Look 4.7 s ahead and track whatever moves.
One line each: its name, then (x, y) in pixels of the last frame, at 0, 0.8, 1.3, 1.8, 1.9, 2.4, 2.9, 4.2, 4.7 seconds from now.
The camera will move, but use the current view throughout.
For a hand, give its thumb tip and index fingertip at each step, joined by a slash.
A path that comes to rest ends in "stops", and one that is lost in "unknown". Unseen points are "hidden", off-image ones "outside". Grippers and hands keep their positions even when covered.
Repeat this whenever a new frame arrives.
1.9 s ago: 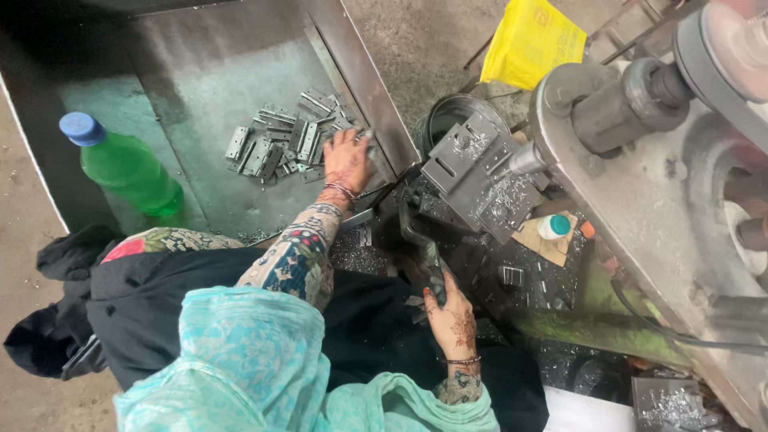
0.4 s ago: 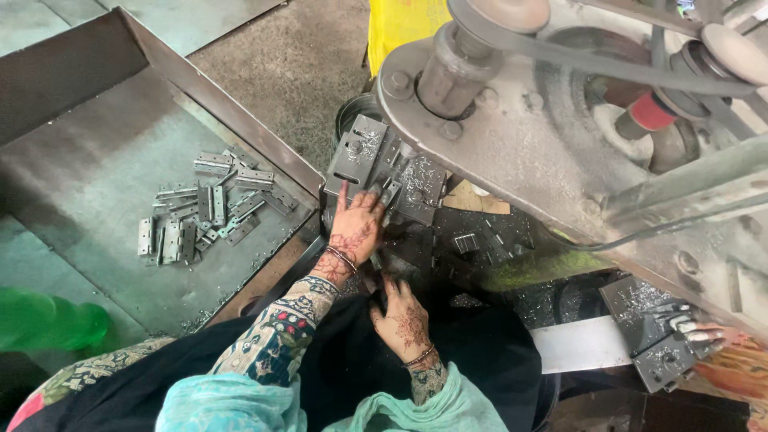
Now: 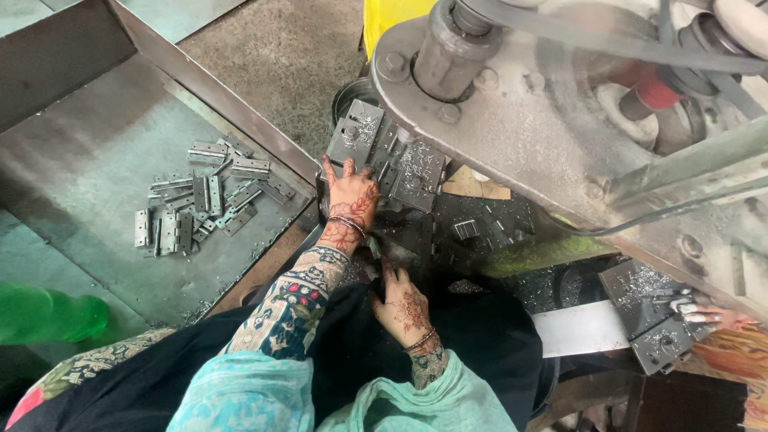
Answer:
bent metal lever handle: (377, 258) (375, 274) (379, 279) (373, 282) (374, 281) (375, 277) (373, 267) stops
steel hinge: (376, 175) (380, 169) (382, 159) (384, 152) (384, 153) (387, 153) (377, 163) (366, 189) (360, 202)
left hand: (369, 196)/(369, 193) (375, 178)/(383, 167) (376, 181)/(384, 169) (378, 168)/(387, 153) (378, 174)/(383, 167) (383, 170)/(388, 157) (376, 181)/(380, 166) (365, 212)/(364, 201) (361, 228)/(369, 208)
right hand: (371, 296)/(386, 258) (370, 304)/(389, 272) (370, 311)/(387, 280) (368, 310)/(385, 278) (365, 315)/(384, 281) (367, 306)/(385, 274) (372, 294)/(383, 268) (366, 300)/(382, 267) (373, 284)/(386, 265)

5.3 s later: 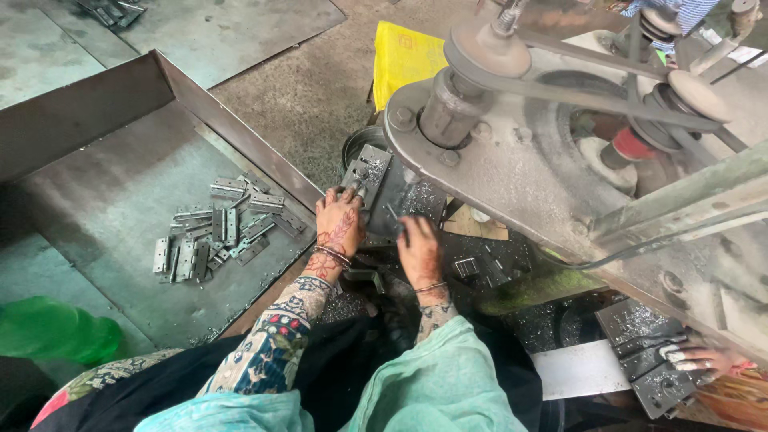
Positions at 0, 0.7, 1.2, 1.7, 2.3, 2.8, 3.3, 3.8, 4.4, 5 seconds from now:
bent metal lever handle: (380, 288) (384, 284) (383, 285) (388, 282) (381, 294) (373, 271) stops
steel hinge: (358, 196) (392, 193) (392, 189) (396, 184) (389, 184) (222, 224) hidden hidden hidden hidden
steel hinge: (186, 260) (186, 260) (186, 260) (186, 260) (186, 260) (186, 260) (192, 240) (220, 244) (234, 248) (242, 241)
left hand: (356, 224)/(362, 196) (389, 207)/(394, 203) (387, 205)/(392, 197) (394, 201)/(399, 189) (389, 209)/(395, 186) (247, 238)/(228, 219) (211, 254)/(187, 244) (246, 251)/(213, 242) (254, 247)/(236, 247) (235, 233)/(249, 246)
right hand: (403, 237)/(404, 223) (378, 313)/(396, 283) (382, 319)/(393, 296) (382, 312)/(400, 283) (373, 322)/(392, 290) (381, 303)/(389, 276) stops

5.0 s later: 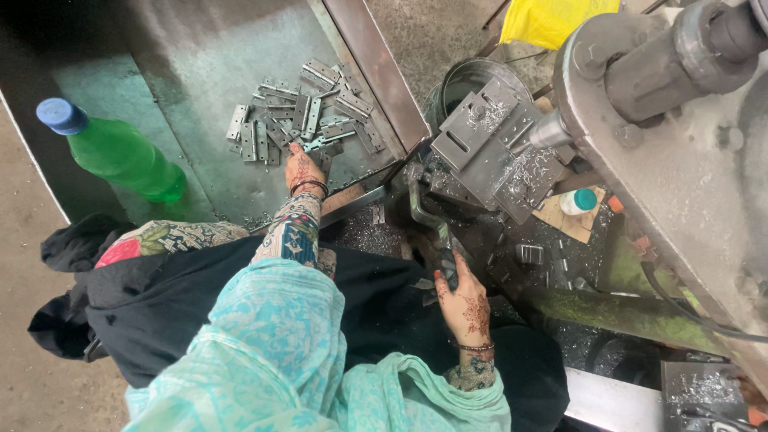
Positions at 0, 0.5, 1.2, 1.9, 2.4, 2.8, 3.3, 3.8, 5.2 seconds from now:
bent metal lever handle: (444, 238) (443, 243) (447, 251) (448, 248) (431, 264) (441, 245) (444, 243) (431, 257) (448, 254)
steel hinge: (308, 156) (310, 156) (493, 179) (496, 159) (493, 155) (500, 141) (503, 145) (513, 135) (482, 193)
left hand: (300, 143)/(308, 161) (318, 161)/(291, 150) (472, 213)/(486, 185) (480, 172)/(486, 161) (476, 173)/(475, 170) (485, 159)/(484, 156) (484, 164)/(494, 153) (491, 159)/(496, 152) (468, 199)/(474, 181)
right hand: (436, 273)/(456, 249) (435, 273)/(454, 252) (436, 277)/(454, 251) (433, 268)/(455, 254) (414, 291)/(442, 268) (432, 272)/(456, 251) (433, 270)/(454, 251) (407, 289)/(433, 268) (508, 220)/(518, 215)

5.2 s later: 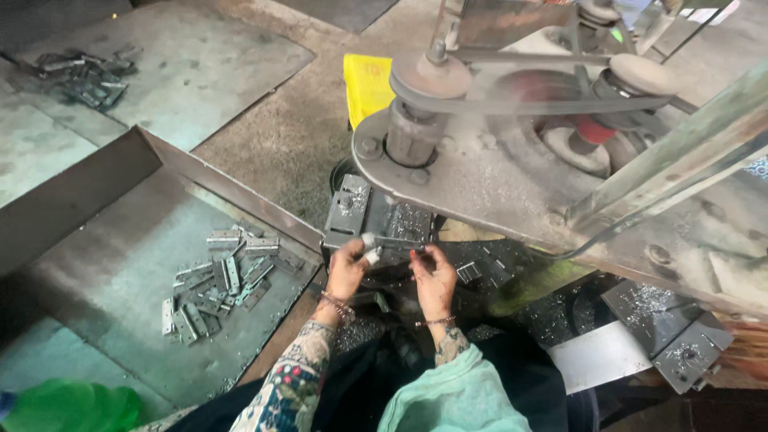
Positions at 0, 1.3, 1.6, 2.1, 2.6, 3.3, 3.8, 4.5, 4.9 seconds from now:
bent metal lever handle: (384, 307) (379, 320) (378, 312) (378, 308) (374, 329) (371, 304) (375, 300) (374, 304) (376, 306)
steel hinge: (370, 248) (369, 226) (377, 214) (373, 219) (371, 220) (234, 287) hidden hidden hidden
steel hinge: (288, 262) (288, 262) (288, 262) (288, 262) (288, 262) (288, 262) (279, 259) (272, 264) (348, 230)
left hand: (374, 256)/(371, 241) (367, 235)/(371, 220) (370, 223)/(375, 212) (371, 235)/(375, 218) (372, 227)/(374, 213) (249, 294)/(238, 280) (294, 271)/(301, 256) (280, 275)/(274, 255) (357, 236)/(344, 209)
right hand: (411, 255)/(417, 247) (377, 355)/(393, 320) (378, 347)/(388, 317) (381, 339)/(389, 312) (374, 360)/(385, 321) (379, 344)/(388, 306) (380, 338)/(391, 305) (375, 341)/(385, 309) (374, 341)/(383, 305)

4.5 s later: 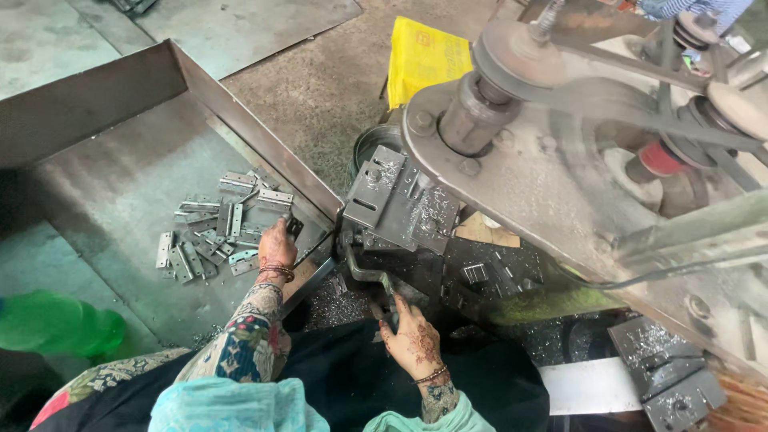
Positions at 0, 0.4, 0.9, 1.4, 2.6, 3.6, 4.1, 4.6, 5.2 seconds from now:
bent metal lever handle: (386, 286) (388, 288) (388, 291) (385, 310) (388, 308) (386, 296) (385, 296) (386, 296) (392, 290)
steel hinge: (292, 228) (378, 206) (387, 215) (391, 200) (398, 191) (396, 194) (376, 232) (383, 238) (390, 211)
left hand: (290, 237)/(286, 216) (380, 213)/(372, 183) (385, 228)/(392, 214) (388, 218)/(394, 208) (395, 208)/(402, 191) (390, 212)/(398, 196) (372, 250)/(380, 232) (379, 241)/(385, 236) (387, 231)/(395, 216)
right hand: (382, 324)/(396, 293) (381, 323)/(396, 289) (381, 326)/(399, 288) (377, 352)/(398, 311) (380, 340)/(400, 307) (384, 323)/(394, 298) (378, 323)/(392, 300) (424, 249)/(427, 243) (396, 302)/(403, 277)

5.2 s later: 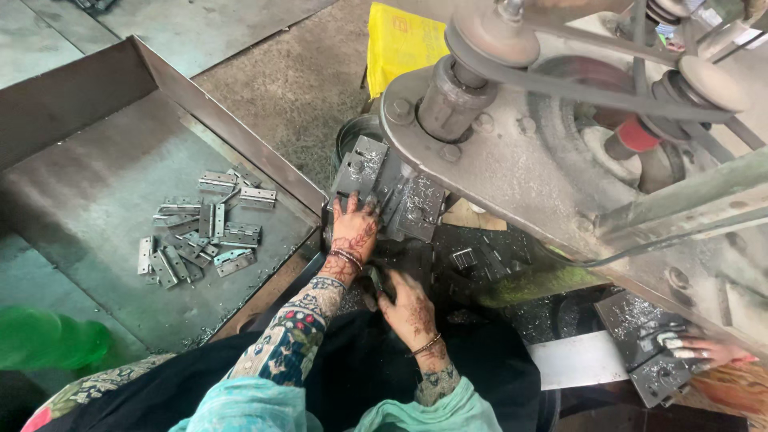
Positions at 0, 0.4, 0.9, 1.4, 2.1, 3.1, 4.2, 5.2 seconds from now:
bent metal lever handle: (377, 283) (374, 299) (371, 306) (373, 294) (369, 280) (369, 280) (372, 298) (376, 281)
steel hinge: (373, 204) (380, 190) (383, 183) (387, 177) (231, 242) hidden hidden hidden
steel hinge: (235, 263) (235, 263) (235, 263) (235, 263) hidden (263, 205) (380, 187) (378, 177)
left hand: (371, 225)/(378, 209) (377, 206)/(384, 190) (380, 199)/(387, 184) (385, 194)/(391, 178) (253, 250)/(253, 232) (280, 212)/(255, 193) (384, 205)/(383, 194) (380, 198)/(382, 188)
right hand: (380, 295)/(388, 270) (369, 337)/(385, 297) (362, 336)/(379, 301) (366, 321)/(384, 292) (369, 313)/(380, 286) (369, 314)/(378, 287) (367, 326)/(381, 294) (372, 317)/(388, 286)

